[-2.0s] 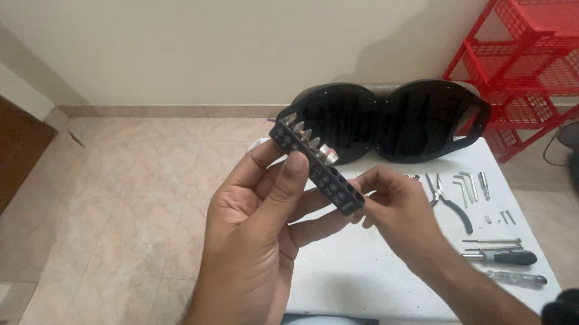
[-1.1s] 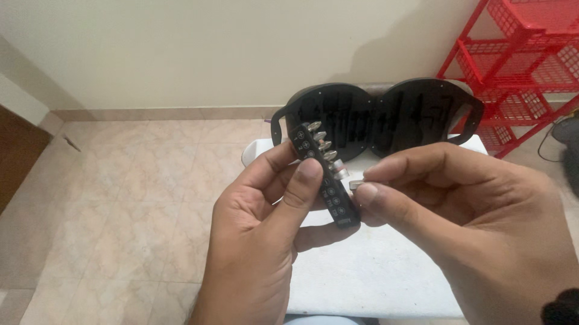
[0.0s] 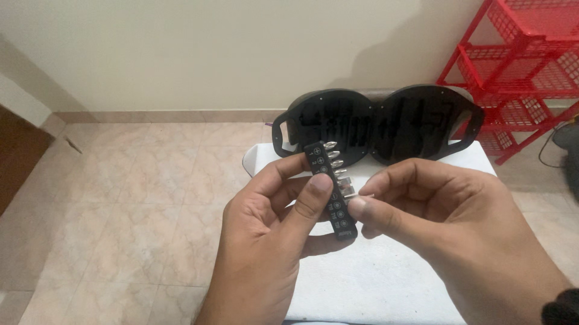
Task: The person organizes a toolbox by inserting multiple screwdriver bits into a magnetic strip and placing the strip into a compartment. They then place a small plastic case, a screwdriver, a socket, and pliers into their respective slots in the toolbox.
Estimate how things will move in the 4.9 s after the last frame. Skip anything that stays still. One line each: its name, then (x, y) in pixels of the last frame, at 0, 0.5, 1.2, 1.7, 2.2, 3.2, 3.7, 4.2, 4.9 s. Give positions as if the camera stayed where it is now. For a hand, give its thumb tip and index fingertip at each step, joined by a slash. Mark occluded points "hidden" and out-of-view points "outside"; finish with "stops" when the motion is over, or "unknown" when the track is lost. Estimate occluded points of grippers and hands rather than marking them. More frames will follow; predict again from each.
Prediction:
black bit holder strip: (330, 190) (324, 188) (322, 191) (280, 187) (273, 187) (276, 187) (289, 174) (324, 171) (323, 173)
silver screwdriver bit: (352, 197) (345, 194) (337, 197) (297, 189) (290, 188) (295, 188) (305, 172) (349, 178) (350, 181)
silver screwdriver bit: hidden hidden hidden (350, 213) (349, 212) (349, 211) (349, 181) (374, 183) (357, 192)
left hand: (324, 174)/(333, 166) (317, 174)/(323, 165) (318, 180)/(324, 172) (274, 179)/(274, 174) (264, 181)/(269, 173) (267, 182)/(272, 175) (269, 163)/(288, 151) (311, 155)/(330, 135) (313, 160)/(324, 144)
right hand: (370, 210)/(371, 200) (368, 197)/(364, 196) (345, 206)/(346, 214) (362, 185)/(360, 183) (343, 217)/(343, 204) (353, 220)/(354, 210) (366, 186)/(360, 184) (400, 184)/(400, 182) (379, 209)/(382, 189)

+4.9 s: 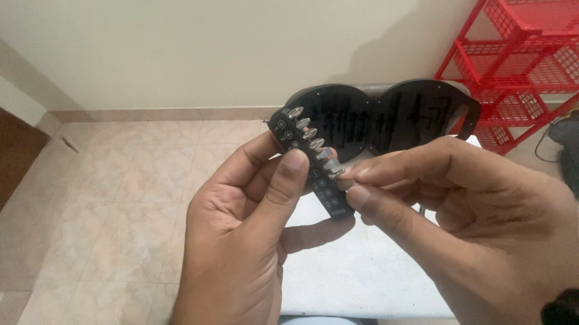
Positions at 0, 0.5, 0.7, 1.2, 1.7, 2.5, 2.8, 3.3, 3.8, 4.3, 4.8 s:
black bit holder strip: (311, 166) (313, 172) (309, 170) (304, 176) (311, 185) (293, 180) (274, 177) (258, 176) (260, 176) (270, 171) (285, 171)
silver screwdriver bit: (338, 173) (338, 180) (335, 179) (325, 183) (329, 193) (312, 167) (290, 165) (272, 162) (275, 162) (288, 161) (306, 163)
silver screwdriver bit: (346, 184) (341, 187) (339, 185) (327, 189) (329, 199) (322, 169) (299, 166) (281, 163) (285, 164) (299, 163) (318, 167)
silver screwdriver bit: (350, 204) (350, 204) (350, 204) (350, 204) (350, 204) (350, 204) (350, 204) (350, 204) (349, 202) (347, 193) (344, 172)
left hand: (300, 152)/(313, 136) (302, 153)/(316, 143) (296, 153)/(311, 143) (299, 159)/(306, 145) (309, 171)/(316, 164) (321, 180)/(330, 183) (300, 183)/(304, 177) (283, 181)/(286, 180) (285, 182)/(288, 184) (300, 177)/(299, 172) (312, 186)/(310, 165)
right hand: (368, 201)/(370, 180) (359, 197)/(362, 184) (362, 194)/(360, 182) (338, 201)/(343, 197) (337, 212)/(343, 217) (344, 192)/(345, 182) (356, 199)/(358, 196) (352, 208)/(352, 197) (352, 207)/(353, 197) (354, 207)/(357, 207) (349, 181)/(340, 174)

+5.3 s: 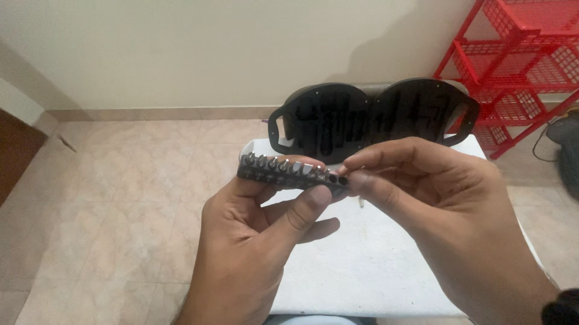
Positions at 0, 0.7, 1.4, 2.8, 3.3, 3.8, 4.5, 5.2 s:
black bit holder strip: (292, 176) (299, 181) (313, 191) (307, 181) (282, 183) (272, 186) (273, 188) (273, 174)
silver screwdriver bit: (315, 169) (322, 176) hidden hidden (298, 178) (290, 181) (291, 183) (289, 166)
silver screwdriver bit: (325, 172) (329, 178) hidden hidden (306, 180) (297, 184) (297, 185) (299, 169)
silver screwdriver bit: (345, 172) (332, 174) (341, 186) (331, 184) (312, 181) (302, 183) (302, 184) (303, 166)
silver socket adapter bit: (361, 203) (361, 203) (361, 203) (361, 203) (361, 203) (361, 203) (352, 199) (348, 189)
left hand: (321, 186)/(322, 175) (327, 192)/(330, 178) (340, 201)/(338, 195) (334, 193)/(333, 190) (305, 192)/(307, 189) (293, 195)/(295, 194) (293, 198)/(296, 196) (296, 181)/(300, 177)
right hand: (365, 185)/(354, 170) (355, 190)/(341, 174) (355, 195)/(352, 192) (341, 193)/(343, 193) (354, 192)/(358, 188) (367, 208)/(367, 196) (352, 208)/(350, 195) (349, 198)/(347, 190)

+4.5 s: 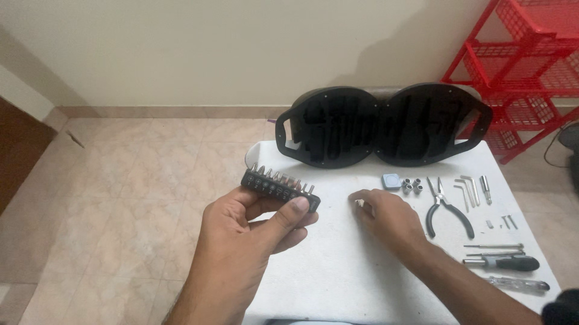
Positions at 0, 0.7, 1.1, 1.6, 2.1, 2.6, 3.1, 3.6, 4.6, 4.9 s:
black bit holder strip: (280, 190) (281, 176) (290, 173) (293, 175) (294, 177) (296, 176) (307, 181) stops
silver screwdriver bit: (298, 185) (297, 169) (310, 165) (315, 166) (316, 169) (316, 168) (327, 174) (322, 168) (324, 167) (328, 169)
silver screwdriver bit: (304, 188) (306, 172) (321, 167) (326, 170) (327, 173) (327, 172) (338, 178) (334, 172) stops
silver screwdriver bit: (311, 190) (316, 174) (332, 170) (337, 173) (337, 176) (338, 175) (349, 182) (345, 175) stops
silver socket adapter bit: (359, 202) (355, 192) (387, 169) (398, 165) (395, 170) (378, 185) (383, 178) (383, 175) (389, 170) (377, 176)
left hand: (300, 200)/(303, 199) (304, 184)/(307, 180) (317, 184)/(315, 176) (321, 188)/(319, 178) (324, 190)/(321, 179) (320, 185)/(327, 178) (333, 190)/(337, 184) (326, 186)/(332, 178) (329, 186)/(332, 181) (334, 189)/(336, 181)
right hand: (358, 211)/(356, 198) (355, 201)/(353, 193) (395, 180)/(391, 166) (403, 185)/(402, 153) (406, 191)/(400, 170) (396, 194)/(395, 182) (393, 190)/(400, 154) (395, 189)/(395, 159) (399, 181)/(391, 160) (387, 190)/(387, 169)

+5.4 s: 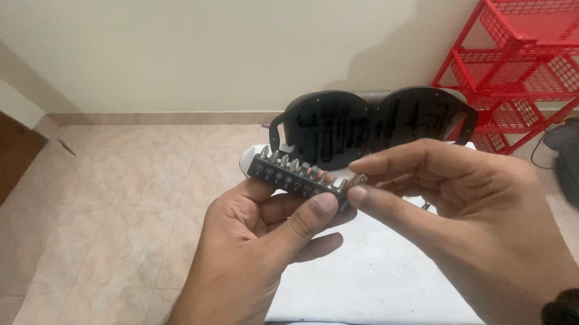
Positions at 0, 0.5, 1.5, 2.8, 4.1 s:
black bit holder strip: (299, 183) (296, 183) (315, 182) (366, 181) (360, 191)
silver screwdriver bit: (324, 177) (314, 171) (336, 165) (376, 168) hidden
silver screwdriver bit: (333, 181) (324, 172) (346, 163) (384, 168) hidden
silver screwdriver bit: (342, 184) (334, 175) (356, 163) (393, 167) hidden
silver socket adapter bit: (356, 182) (345, 173) (362, 162) (401, 167) (392, 201)
left hand: (328, 195)/(333, 185) (319, 189)/(323, 187) (299, 181)/(315, 185) (315, 166)/(350, 164) (280, 151)/(273, 142)
right hand: (366, 202)/(364, 176) (340, 223)/(347, 157) (359, 207)/(359, 158) (421, 188)/(405, 177) (389, 211)/(381, 205)

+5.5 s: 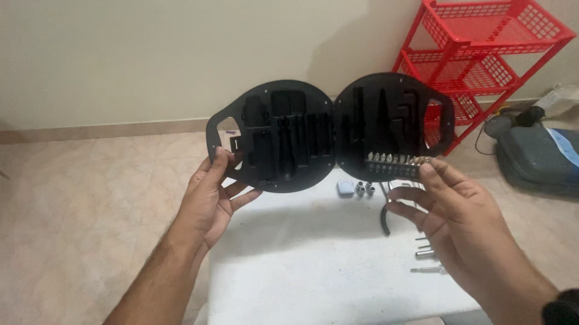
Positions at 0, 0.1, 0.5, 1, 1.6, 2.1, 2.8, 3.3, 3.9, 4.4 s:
black bit holder strip: (397, 168) (399, 164) (371, 162) (307, 164) (306, 162) (311, 163) (282, 158) (277, 151) (268, 164) (272, 160)
black plastic tool case: (333, 132) (333, 124) (353, 140) (373, 143) (369, 138) (363, 142) (343, 134) (363, 123) (352, 129) (355, 131)
silver socket adapter bit: (425, 160) (429, 151) (375, 123) (301, 133) (292, 137) (298, 140) (266, 134) (264, 126) (253, 139) (260, 137)
left hand: (222, 148)/(239, 160) (214, 145)/(237, 155) (233, 147)/(256, 150) (243, 152)/(274, 156) (247, 154)/(274, 157) (258, 157)/(281, 155) (221, 152)/(250, 154) (224, 143)/(247, 147) (270, 156)/(271, 154) (275, 167)/(280, 161)
right hand: (424, 167)/(408, 169) (432, 158)/(414, 160) (388, 134)/(382, 126) (309, 136)/(309, 130) (306, 139)/(305, 131) (306, 144)/(312, 135) (399, 162)/(399, 198) (396, 155)/(379, 160) (388, 164)/(368, 166) (390, 162)/(369, 168)

